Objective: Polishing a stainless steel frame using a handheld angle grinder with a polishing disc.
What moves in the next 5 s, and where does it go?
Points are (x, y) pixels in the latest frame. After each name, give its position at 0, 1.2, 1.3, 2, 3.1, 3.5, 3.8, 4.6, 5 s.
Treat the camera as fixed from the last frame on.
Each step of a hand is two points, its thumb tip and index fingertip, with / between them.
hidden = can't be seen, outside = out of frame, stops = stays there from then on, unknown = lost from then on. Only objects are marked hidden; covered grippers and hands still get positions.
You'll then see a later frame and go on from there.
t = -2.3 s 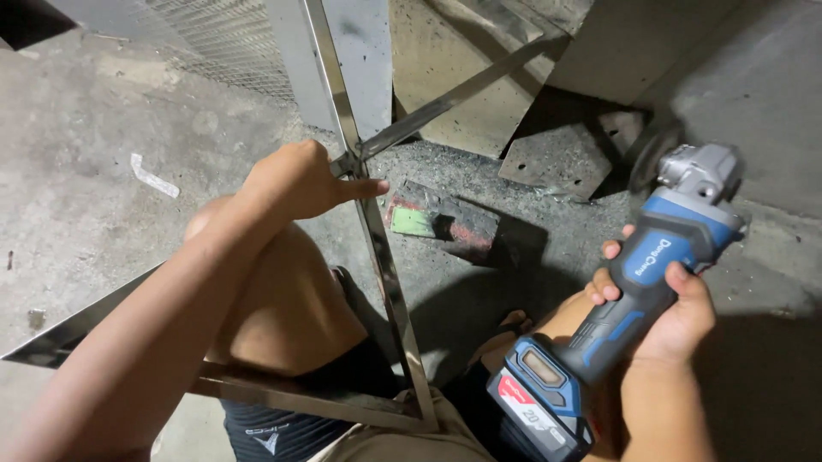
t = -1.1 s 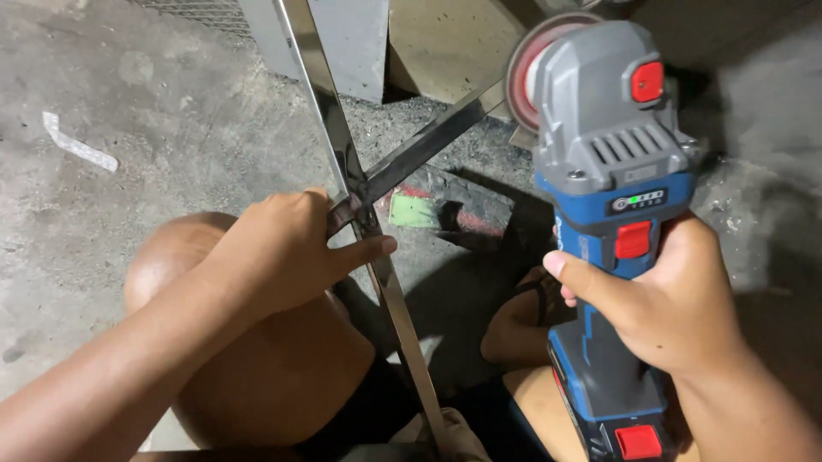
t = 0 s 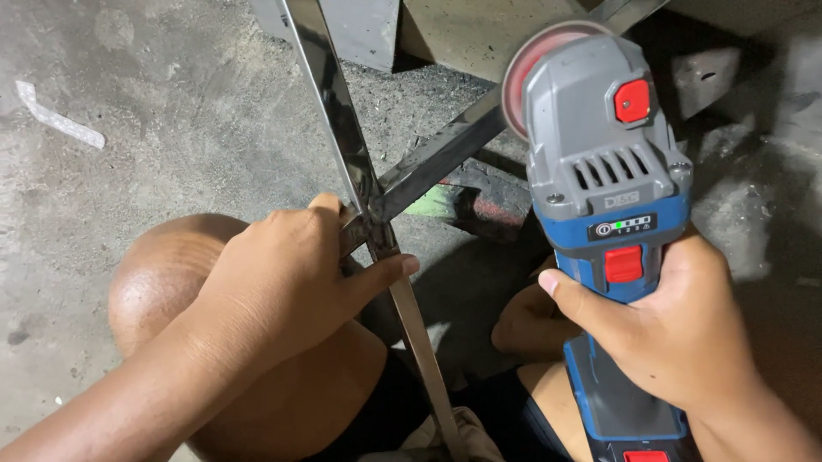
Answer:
blue and grey cordless angle grinder: (614, 250) (603, 248) (612, 242) (618, 243) (672, 243) (644, 229) (631, 228) (622, 261) (583, 273)
left hand: (406, 263)/(333, 259) (408, 265)/(333, 262) (408, 266)/(332, 263) (407, 266)/(335, 261) (465, 322)/(442, 265) (656, 411)/(595, 313) (660, 384)/(628, 323) (651, 398)/(638, 304) (644, 397)/(626, 302)
right hand: (561, 288)/(576, 253) (554, 292)/(569, 271) (562, 286)/(578, 266) (566, 289)/(584, 268) (621, 288)/(618, 235) (596, 274)/(592, 230) (589, 270)/(590, 219) (569, 287)/(676, 115) (540, 301)/(620, 144)

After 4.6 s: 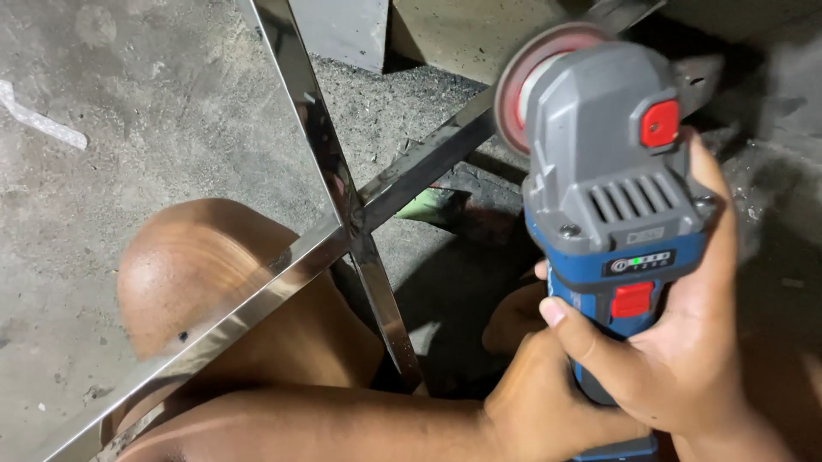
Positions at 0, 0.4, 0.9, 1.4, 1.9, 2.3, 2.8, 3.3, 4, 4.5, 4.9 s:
blue and grey cordless angle grinder: (614, 280) (575, 291) (591, 274) (594, 263) (585, 266) (573, 279) (586, 275) (561, 292) (550, 301) (556, 297) (590, 292)
left hand: (641, 418)/(629, 319) (635, 416)/(617, 318) (633, 412)/(618, 319) (634, 405)/(618, 311) (635, 392)/(618, 304) (634, 399)/(613, 307) (632, 398)/(612, 302) (624, 399)/(600, 309) (616, 396)/(597, 312) (617, 401)/(589, 314) (625, 409)/(603, 331)
right hand: (561, 307)/(670, 138) (532, 320)/(614, 165) (542, 305)/(632, 148) (544, 294)/(640, 136) (538, 297)/(624, 135) (529, 309)/(603, 144) (534, 304)/(616, 148) (516, 322)/(598, 161) (508, 330)/(572, 171) (510, 326)/(581, 167) (614, 300)/(609, 197)

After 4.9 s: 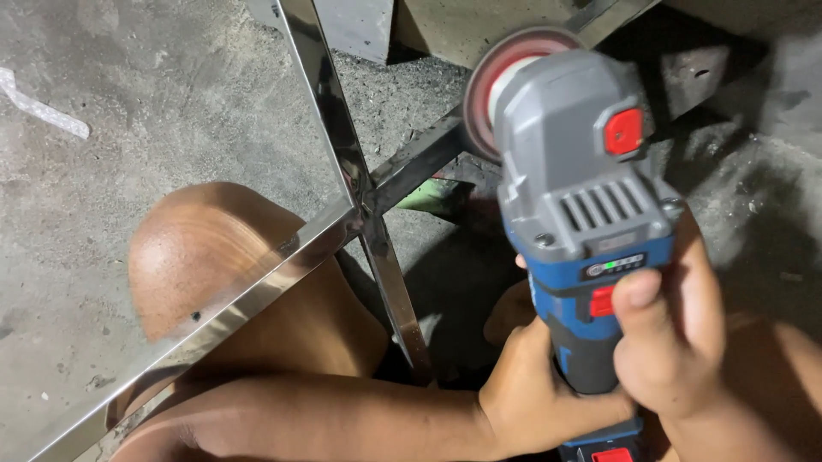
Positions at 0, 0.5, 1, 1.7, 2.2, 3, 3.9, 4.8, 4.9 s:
blue and grey cordless angle grinder: (592, 282) (601, 246) (574, 264) (575, 253) (563, 264) (542, 280) (540, 280) (538, 287) (539, 292)
left hand: (625, 396)/(603, 321) (626, 382)/(612, 318) (626, 371)/(615, 305) (627, 366)/(606, 293) (623, 366)/(599, 297) (613, 374)/(583, 304) (608, 384)/(578, 307) (615, 382)/(582, 320) (615, 386)/(584, 321)
right hand: (619, 289)/(613, 188) (630, 224)/(577, 193) (603, 236)/(559, 216) (599, 229)/(549, 208) (591, 239)/(543, 216) (557, 260)/(521, 206) (560, 255)/(517, 217) (552, 264)/(516, 204) (552, 269)/(517, 209)

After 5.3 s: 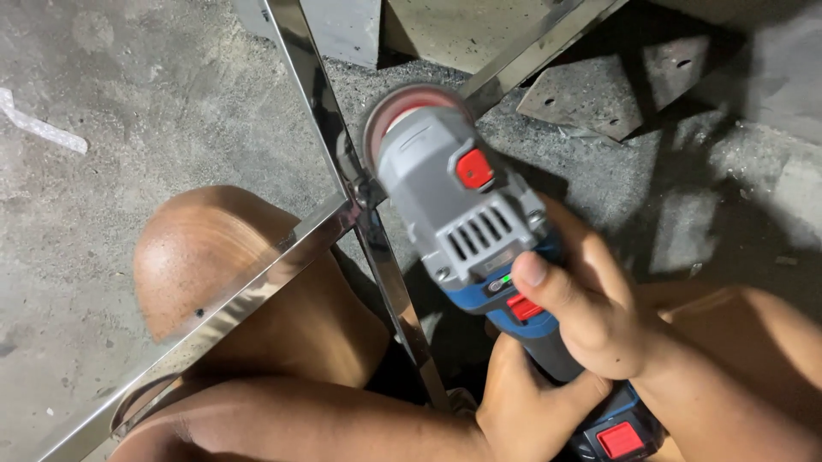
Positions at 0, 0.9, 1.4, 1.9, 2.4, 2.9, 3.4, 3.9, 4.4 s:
blue and grey cordless angle grinder: (511, 293) (555, 256) (566, 238) (559, 245) (577, 221) (570, 234) (595, 213) (593, 218) (576, 226)
left hand: (603, 375)/(556, 316) (610, 364)/(593, 293) (613, 355)/(584, 278) (617, 350)/(593, 276) (622, 345)/(587, 286) (621, 344)/(590, 274) (625, 339)/(597, 278) (631, 340)/(606, 279) (629, 334)/(614, 275)
right hand: (522, 267)/(481, 207) (510, 279)/(580, 130) (521, 261)/(594, 117) (514, 267)/(582, 122) (529, 243)/(607, 99) (524, 257)/(595, 113) (550, 231)/(650, 91) (547, 235)/(638, 96) (532, 248)/(622, 103)

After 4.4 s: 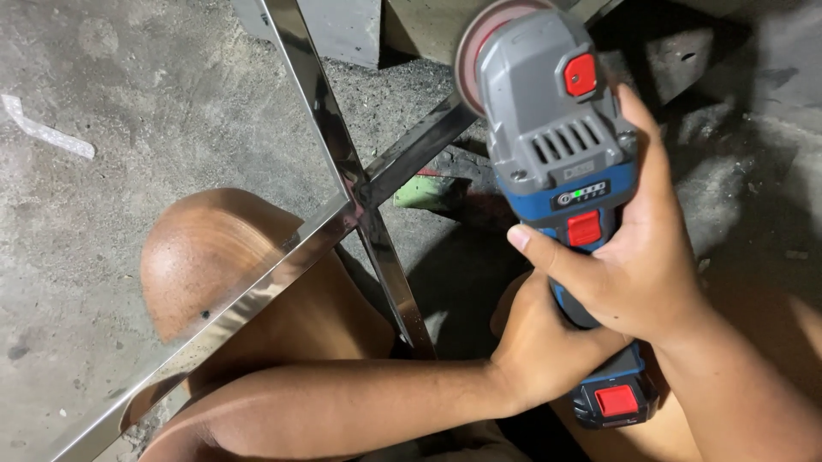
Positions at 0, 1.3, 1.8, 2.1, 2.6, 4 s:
blue and grey cordless angle grinder: (573, 216) (606, 209) (576, 230) (583, 213) (581, 223) (568, 237)
left hand: (628, 323)/(613, 265) (631, 337)/(611, 264) (631, 336)/(615, 257) (631, 331)/(606, 249) (632, 334)/(605, 251) (624, 341)/(589, 255)
right hand: (528, 238)/(614, 89) (557, 229)/(624, 129) (534, 252)/(600, 134) (539, 239)/(606, 124) (535, 248)/(600, 132) (522, 263)/(590, 140)

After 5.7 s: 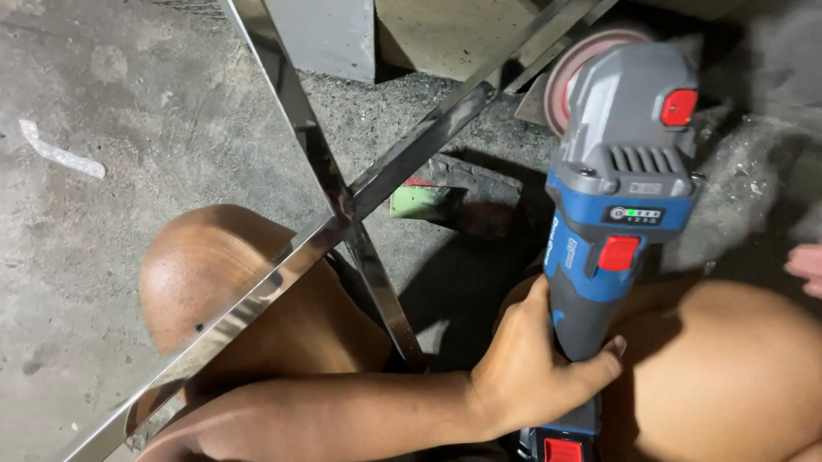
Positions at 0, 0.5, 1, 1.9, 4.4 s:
blue and grey cordless angle grinder: (606, 241) (618, 242) (614, 243) (570, 242) (606, 234)
left hand: (610, 353)/(581, 294) (609, 350)/(581, 284) (611, 354)/(573, 291) (612, 360)/(592, 268) unknown

